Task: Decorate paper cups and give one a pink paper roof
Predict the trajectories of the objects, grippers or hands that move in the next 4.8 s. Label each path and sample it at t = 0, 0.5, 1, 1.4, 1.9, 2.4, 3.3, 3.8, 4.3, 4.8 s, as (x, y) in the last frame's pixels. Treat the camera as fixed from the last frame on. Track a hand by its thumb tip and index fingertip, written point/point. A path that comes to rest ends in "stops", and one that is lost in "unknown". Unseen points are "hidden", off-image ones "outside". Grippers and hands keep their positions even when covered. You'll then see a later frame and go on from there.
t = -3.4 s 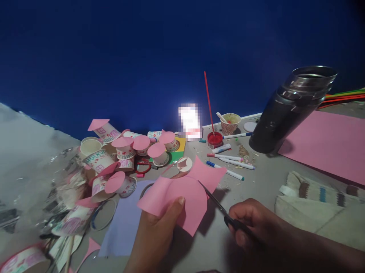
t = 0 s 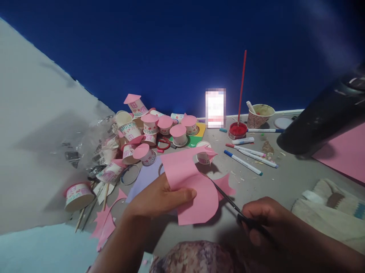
black-handled scissors: (240, 212) (241, 215) (242, 216) (243, 217) (243, 215) (244, 220) (243, 220) (244, 221) stops
pink paper piece: (193, 190) (193, 191) (193, 191) (196, 190) (196, 193) (195, 205) (193, 207) (193, 208) (195, 212) (192, 215)
left hand: (195, 192)/(188, 201) (195, 194)/(200, 186) (196, 194)/(195, 194) (197, 194)/(195, 190) (199, 200)/(202, 192) (196, 212)/(194, 206) (194, 213)/(192, 206) (193, 214)/(190, 210) (195, 217)/(192, 210) (194, 228)/(215, 214)
right hand: (243, 232)/(260, 243) (244, 240)/(260, 246) (246, 236)/(257, 241) (247, 238)/(255, 242) (246, 242)/(258, 244) (246, 251)/(262, 250) (248, 252)/(260, 254) (253, 251)/(259, 258) (252, 254)/(262, 253) (254, 257)/(267, 255)

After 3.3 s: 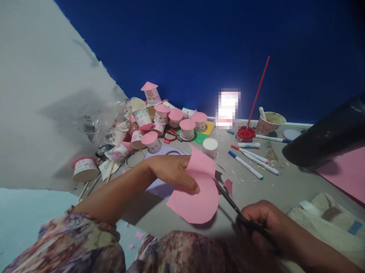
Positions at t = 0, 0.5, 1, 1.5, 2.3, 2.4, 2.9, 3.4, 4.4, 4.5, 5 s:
black-handled scissors: (240, 214) (239, 216) (240, 215) (240, 217) (239, 218) (239, 218) (241, 207) (240, 196) stops
pink paper piece: (197, 191) (196, 192) (198, 196) (196, 197) (196, 200) (196, 200) (205, 180) (210, 165) (210, 167) stops
left hand: (198, 196)/(195, 190) (197, 197)/(193, 194) (198, 200)/(195, 194) (197, 207)/(217, 200) (198, 213)/(230, 208) (196, 213)/(231, 208) (210, 182)/(207, 181) (213, 164)/(210, 164) (209, 164)/(207, 170) stops
right hand: (240, 241)/(250, 246) (244, 243)/(249, 250) (244, 244)/(252, 246) (245, 247)/(257, 248) (244, 247)/(259, 244) (242, 244)/(257, 245) (239, 232)/(251, 234) (242, 215)/(246, 227) (245, 211)/(245, 226) (246, 209)/(245, 226) (241, 207)/(247, 227)

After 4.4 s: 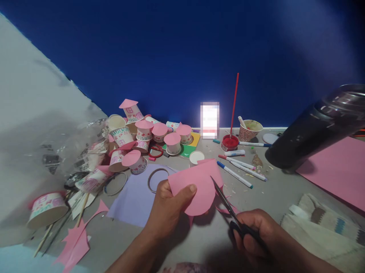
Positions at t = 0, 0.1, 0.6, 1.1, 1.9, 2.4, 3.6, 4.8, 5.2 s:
black-handled scissors: (234, 216) (234, 216) (234, 217) (234, 218) (234, 222) (234, 223) (234, 230) (234, 232) (234, 234)
pink paper piece: (197, 187) (197, 188) (197, 189) (196, 194) (196, 199) (193, 203) (192, 213) (191, 217) (191, 219)
left hand: (195, 185)/(196, 190) (196, 186)/(195, 192) (195, 187)/(194, 192) (196, 189)/(195, 192) (196, 194)/(192, 198) (197, 198)/(195, 200) (195, 212)/(191, 214) (195, 217)/(189, 220) (196, 222)/(183, 223)
right hand: (239, 238)/(242, 252) (240, 235)/(243, 252) (235, 232)/(245, 252) (233, 235)/(244, 254) (233, 241)/(245, 255) (233, 241)/(245, 257) (237, 253)/(249, 267) (236, 263)/outside (237, 264)/outside

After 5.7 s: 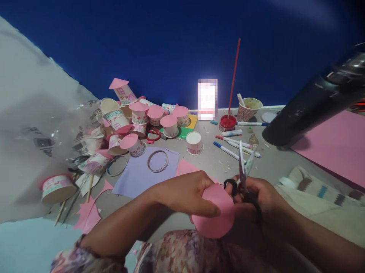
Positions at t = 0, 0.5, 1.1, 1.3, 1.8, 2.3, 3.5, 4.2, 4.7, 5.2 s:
black-handled scissors: (242, 182) (246, 168) (230, 188) (229, 187) (228, 186) (228, 186) (228, 189) (228, 192) stops
pink paper piece: (214, 211) (212, 172) (193, 165) (194, 165) (194, 165) (194, 165) (193, 171) (192, 173) (189, 174) (191, 176)
left hand: (218, 214)/(206, 211) (220, 172)/(216, 169) (200, 163)/(196, 154) (201, 162)/(197, 154) (199, 162)/(197, 155) (200, 162)/(196, 155) (200, 171)/(199, 161) (195, 167)/(193, 168) (194, 159)/(193, 172) (197, 160)/(196, 174)
right hand: (229, 212)/(228, 196) (231, 182)/(232, 183) (228, 209)/(233, 210) (228, 206)/(230, 209) (226, 205)/(233, 209) (225, 206)/(234, 210) (228, 210)/(235, 219) (225, 210)/(236, 219) (224, 219)/(236, 225) (226, 211)/(236, 219)

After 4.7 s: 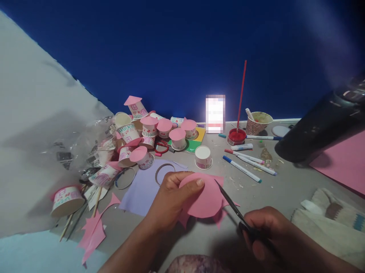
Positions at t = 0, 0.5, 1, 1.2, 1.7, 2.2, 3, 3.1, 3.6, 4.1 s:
black-handled scissors: (243, 221) (243, 219) (243, 222) (244, 223) (244, 224) (244, 228) (255, 190) (256, 189) (262, 176) (254, 185)
pink paper piece: (201, 196) (203, 198) (204, 205) (204, 206) (202, 207) (201, 212) (224, 195) (228, 198) (227, 194) (233, 199)
left hand: (206, 179)/(205, 192) (210, 180)/(208, 195) (211, 188)/(212, 202) (211, 188)/(209, 204) (208, 188)/(207, 206) (210, 196)/(203, 213) (226, 178)/(223, 188) (229, 181)/(228, 191) (231, 187)/(226, 192) (232, 188)/(230, 194)
right hand: (243, 253)/(257, 261) (245, 243)/(256, 252) (245, 246)/(258, 254) (245, 251)/(260, 256) (246, 249)/(260, 260) (246, 257)/(262, 260) (245, 216)/(241, 205) (242, 213)/(242, 204) (246, 188)/(248, 191) (239, 200)/(246, 202)

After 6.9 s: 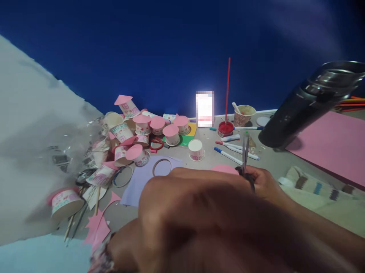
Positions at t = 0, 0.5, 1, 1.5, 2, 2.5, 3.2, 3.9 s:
black-handled scissors: hidden (253, 160) (250, 161) (258, 158) (249, 160) (239, 168) (228, 180) (227, 180)
pink paper piece: hidden (229, 168) (235, 178) (237, 167) (232, 179) (222, 185) (204, 166) (204, 166)

